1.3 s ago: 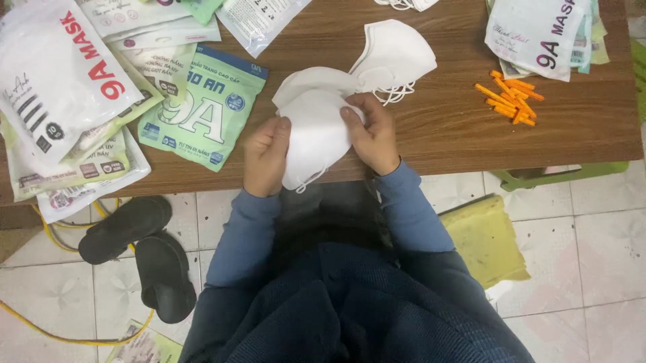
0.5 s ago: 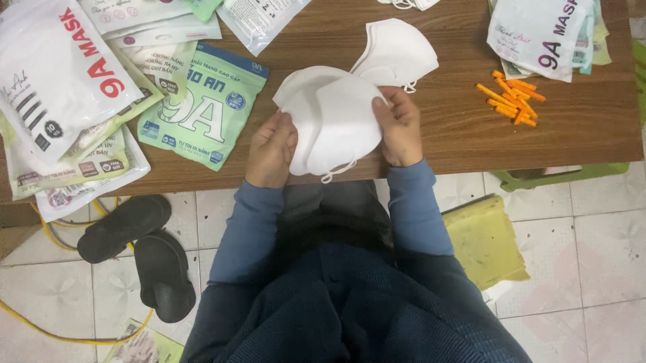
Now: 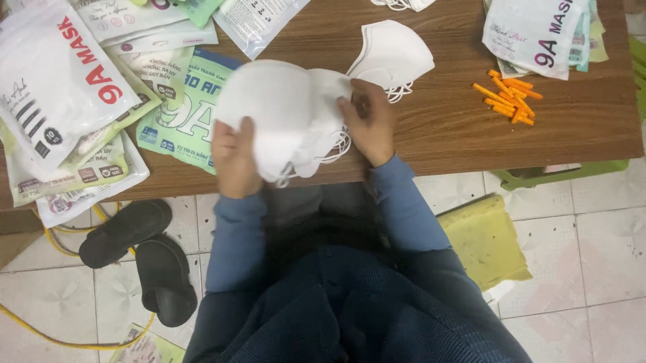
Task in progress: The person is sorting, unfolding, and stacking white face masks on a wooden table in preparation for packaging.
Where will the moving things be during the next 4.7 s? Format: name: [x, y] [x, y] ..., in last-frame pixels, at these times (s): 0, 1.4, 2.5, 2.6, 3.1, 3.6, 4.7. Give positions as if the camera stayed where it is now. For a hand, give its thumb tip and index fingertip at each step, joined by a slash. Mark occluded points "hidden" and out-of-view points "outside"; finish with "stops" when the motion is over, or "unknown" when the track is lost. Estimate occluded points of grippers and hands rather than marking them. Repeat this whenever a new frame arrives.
stack of white masks: [264, 113] [272, 129] [321, 119] stops
pile of white masks: [321, 126] [315, 115] [409, 54] stops
white folded mask: [328, 106] [383, 71] hidden hidden hidden hidden hidden
white folded mask: hidden hidden [408, 61] [408, 61] [408, 61] [408, 61] [331, 109]
left hand: [250, 112]/[243, 99] [266, 131]/[258, 93] [302, 90]/[301, 86] [298, 94]/[303, 89] [296, 93]/[303, 93] stops
right hand: [342, 98]/[353, 81] [305, 110]/[310, 79] [326, 102]/[353, 68] [327, 101]/[354, 68] [342, 96]/[353, 78] [342, 101]/[350, 85] [330, 130]/[332, 126]

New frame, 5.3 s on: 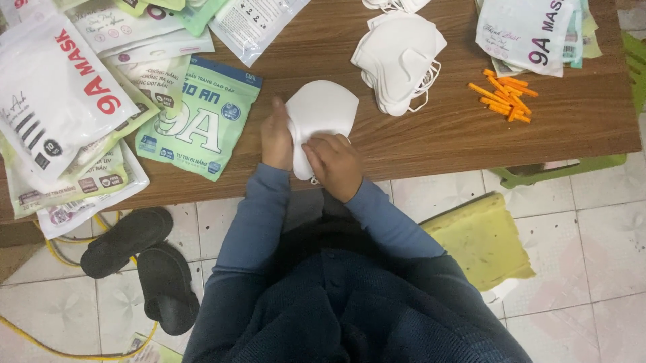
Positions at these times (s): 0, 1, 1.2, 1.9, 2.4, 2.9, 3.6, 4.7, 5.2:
white folded mask: [399, 61] [382, 52] [322, 112] [324, 123] [324, 122] hidden hidden hidden hidden
white folded mask: hidden hidden [399, 61] [399, 56] [392, 58] [324, 108] [326, 127] stops
left hand: [280, 96]/[293, 99] [298, 106]/[300, 99] [293, 102]/[295, 98] [294, 101]/[299, 101] [291, 100]/[300, 102] [288, 102]/[299, 104] [296, 100]/[305, 99] [304, 109]/[278, 83] [308, 114]/[308, 105]
right hand: [304, 148]/[307, 143] [384, 96]/[383, 89] [320, 139]/[321, 134] [386, 103]/[394, 84] [393, 93]/[392, 92] [323, 149]/[324, 148] [344, 100]/[361, 76] [377, 94]/[390, 80] [389, 103]/[400, 80]

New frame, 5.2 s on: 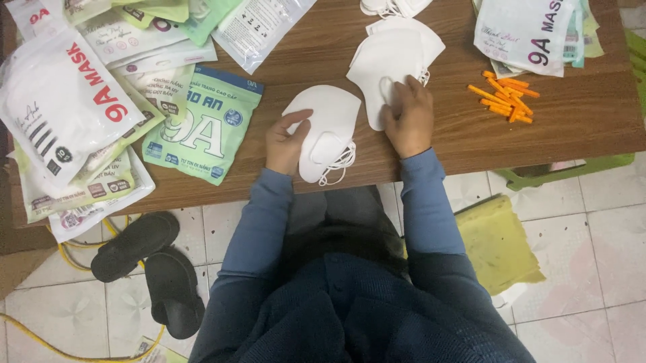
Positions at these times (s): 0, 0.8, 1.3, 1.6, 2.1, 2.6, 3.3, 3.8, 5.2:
white folded mask: [386, 69] [382, 71] [381, 71] [365, 80] [323, 132] [325, 134] [327, 131] hidden hidden
white folded mask: hidden hidden hidden hidden [390, 67] [390, 67] [391, 65] [325, 123] [325, 130]
left hand: [307, 119]/[308, 110] [308, 120]/[312, 111] [308, 120]/[311, 111] [303, 112]/[310, 109] [262, 107]/[298, 104] [293, 106]/[302, 108] stops
right hand: [387, 107]/[398, 84] [389, 94]/[392, 78] [402, 74]/[402, 73] [404, 76]/[409, 74] [347, 144]/[350, 139] [346, 134]/[352, 121] [399, 90]/[398, 87] [321, 163]/[320, 156] [397, 91]/[399, 95]

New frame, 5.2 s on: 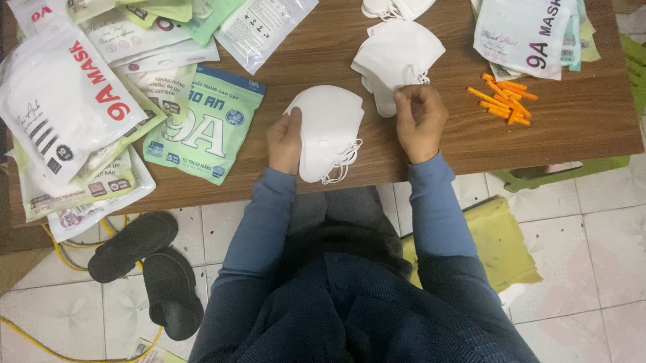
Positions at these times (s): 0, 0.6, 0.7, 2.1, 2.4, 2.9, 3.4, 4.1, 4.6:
white folded mask: [394, 63] [325, 123] [325, 123] hidden hidden hidden hidden hidden hidden
white folded mask: hidden [394, 64] [394, 64] [331, 118] [326, 126] [329, 130] [327, 129] hidden hidden
white folded mask: hidden hidden hidden [395, 63] [395, 63] [393, 59] [378, 62] [325, 124] [328, 130]
left hand: [296, 109]/[307, 115] [286, 105]/[296, 109] [282, 99]/[294, 108] [307, 111]/[309, 106] [297, 108]/[299, 106] [306, 107]/[307, 109] [298, 106]/[305, 106] [301, 108]/[304, 105] [302, 112]/[286, 94]
right hand: [399, 91]/[401, 96] [308, 169]/[311, 170] [308, 170]/[311, 169] [350, 136]/[350, 133] [310, 170]/[318, 170] [380, 110]/[391, 82] [388, 99]/[389, 87] [311, 164]/[317, 154] [385, 87]/[384, 78]

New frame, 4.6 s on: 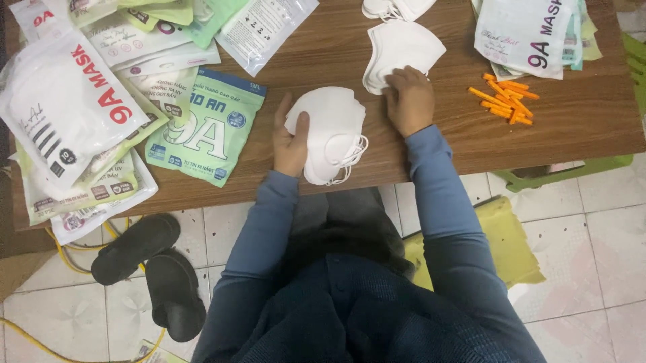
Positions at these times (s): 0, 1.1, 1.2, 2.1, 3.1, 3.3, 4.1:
white folded mask: [404, 50] [327, 119] [326, 121] hidden hidden hidden hidden
white folded mask: hidden [400, 56] [400, 56] [346, 105] [328, 132] [317, 121] hidden
white folded mask: hidden hidden hidden [402, 51] [402, 51] [401, 52] [372, 80]
left hand: [304, 113]/[287, 95] [291, 111]/[290, 103] [288, 111]/[288, 103] [294, 112]/[297, 96] [316, 111]/[304, 99] [297, 111]/[282, 93] [337, 98]/[315, 112]
right hand: [386, 87]/[385, 78] [333, 159]/[329, 150] [328, 165]/[324, 156] [393, 92]/[398, 88] [369, 88]/[366, 76] [368, 94]/[378, 69] [386, 110]/[385, 100]

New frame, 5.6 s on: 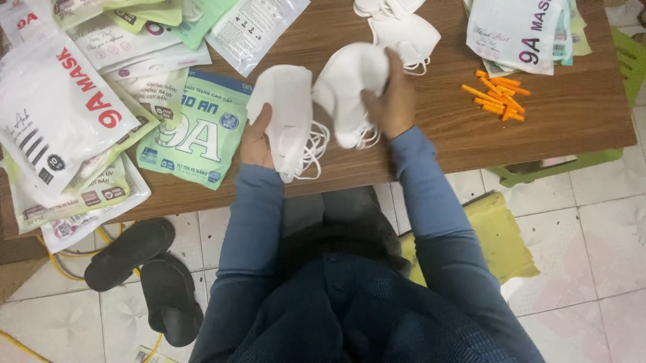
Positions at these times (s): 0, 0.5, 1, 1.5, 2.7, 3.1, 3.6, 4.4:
stack of white masks: [286, 119] [308, 121] [304, 126] [312, 126] [311, 126] [312, 127] [304, 133] [302, 128]
small bunch of white masks: [351, 91] [376, 72] [386, 61] [372, 76] [368, 97] stops
white folded mask: hidden [382, 65] [332, 111] [318, 122] [317, 124] [318, 125] hidden hidden
white folded mask: hidden hidden hidden [380, 69] [378, 70] [384, 53] [328, 119] [349, 101]
left hand: [267, 105]/[280, 90] [295, 111]/[261, 87] [279, 103]/[293, 99] [290, 108]/[293, 113] [291, 110]/[292, 111] [292, 111]/[291, 110] [283, 107]/[295, 110] [285, 106]/[295, 110]
right hand: [367, 92]/[388, 49] [407, 57]/[413, 48] [350, 94]/[355, 94] [385, 61]/[409, 27] [401, 66]/[404, 56] [410, 47]/[429, 34] [350, 92]/[358, 88] [370, 84]/[377, 76]

